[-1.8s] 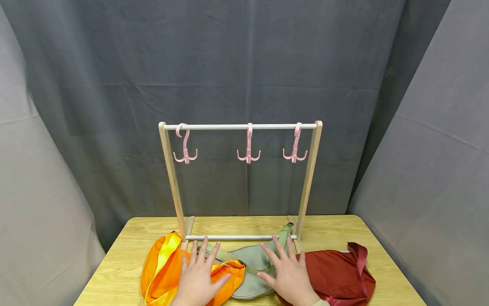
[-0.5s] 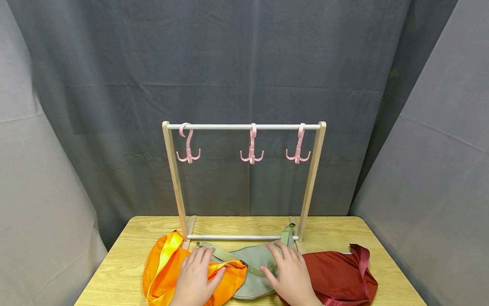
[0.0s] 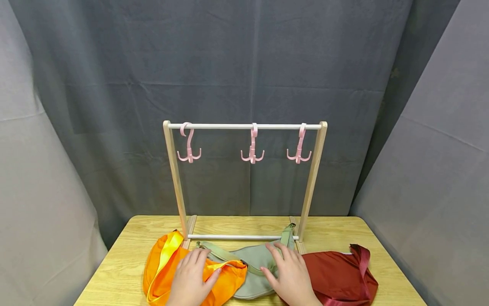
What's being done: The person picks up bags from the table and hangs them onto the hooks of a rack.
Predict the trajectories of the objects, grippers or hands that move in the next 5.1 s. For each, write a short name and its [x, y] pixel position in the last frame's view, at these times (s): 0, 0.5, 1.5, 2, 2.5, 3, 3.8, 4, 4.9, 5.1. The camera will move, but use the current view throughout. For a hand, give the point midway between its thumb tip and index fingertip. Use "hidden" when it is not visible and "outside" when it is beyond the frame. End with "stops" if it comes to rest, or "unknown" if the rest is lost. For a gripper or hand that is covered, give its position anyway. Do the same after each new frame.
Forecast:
left hand: [223, 257] [220, 258] [206, 266] [203, 268] [201, 274] [200, 280] [196, 289] [194, 290] stops
right hand: [270, 254] [267, 254] [254, 253] [247, 257] [237, 262] [230, 266] stops

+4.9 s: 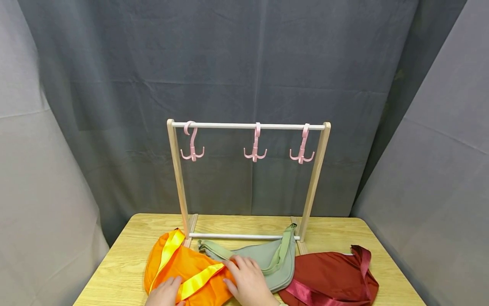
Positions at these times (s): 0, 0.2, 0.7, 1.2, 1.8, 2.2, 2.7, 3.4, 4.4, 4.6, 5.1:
left hand: [193, 289] [193, 289] [193, 288] [195, 281] [197, 280] [199, 281] [201, 285] [204, 285] [205, 285] [205, 285] [202, 281]
right hand: [230, 267] [231, 267] [230, 267] [228, 268] [221, 273] [216, 276] [211, 280] [209, 281] [212, 283] stops

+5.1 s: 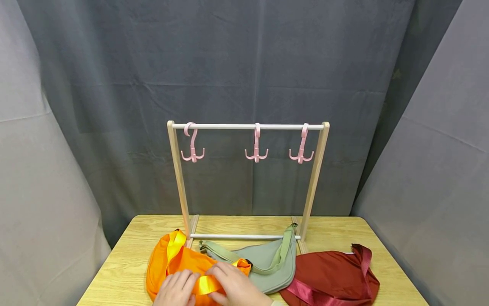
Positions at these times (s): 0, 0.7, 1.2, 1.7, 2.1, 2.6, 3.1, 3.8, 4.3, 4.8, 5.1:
orange waist bag: [194, 269] [197, 276] [197, 280] [198, 281] stops
left hand: [203, 281] [201, 274] [200, 269] [199, 265] [199, 261] [199, 257] [199, 250] [200, 244] [199, 242] [197, 238] [196, 238]
right hand: [215, 282] [219, 274] [224, 269] [226, 264] [226, 260] [227, 255] [227, 250] [228, 244] [227, 242] [229, 236] [231, 234]

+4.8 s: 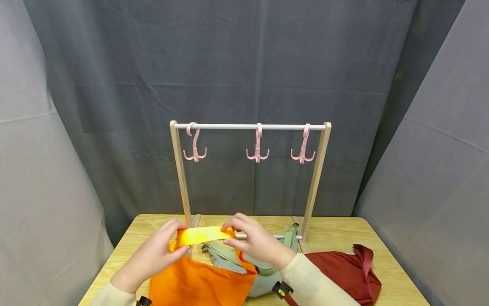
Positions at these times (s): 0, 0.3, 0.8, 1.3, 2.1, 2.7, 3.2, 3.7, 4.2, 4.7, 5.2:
left hand: [199, 237] [198, 237] [197, 235] [196, 228] [195, 220] [194, 214] [192, 207] [190, 200] [190, 194] [191, 187] [191, 179]
right hand: [231, 235] [232, 233] [235, 232] [236, 226] [235, 218] [234, 214] [232, 208] [230, 203] [228, 197] [229, 192] [228, 186]

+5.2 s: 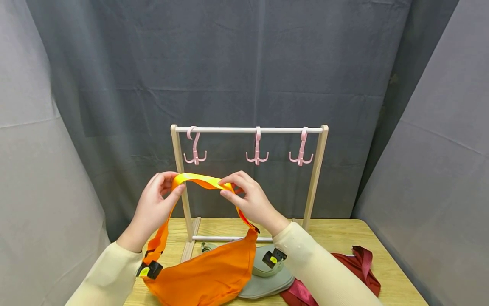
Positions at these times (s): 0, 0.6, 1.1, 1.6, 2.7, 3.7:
orange waist bag: [205, 275] [206, 270] [206, 266] [207, 259] [206, 255] [208, 254]
left hand: [191, 181] [193, 174] [194, 170] [194, 165] [193, 159] [195, 154]
right hand: [228, 188] [229, 183] [230, 179] [229, 175] [226, 168] [226, 160]

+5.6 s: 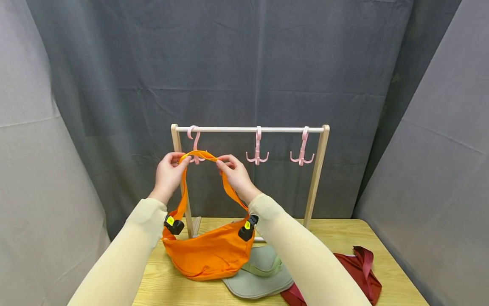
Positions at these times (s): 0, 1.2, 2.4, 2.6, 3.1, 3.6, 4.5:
left hand: [196, 156] [199, 163] [198, 169] [198, 171] [197, 174] [198, 177] [206, 186]
right hand: [224, 161] [224, 169] [224, 175] [224, 176] [228, 177] [230, 178] [233, 186]

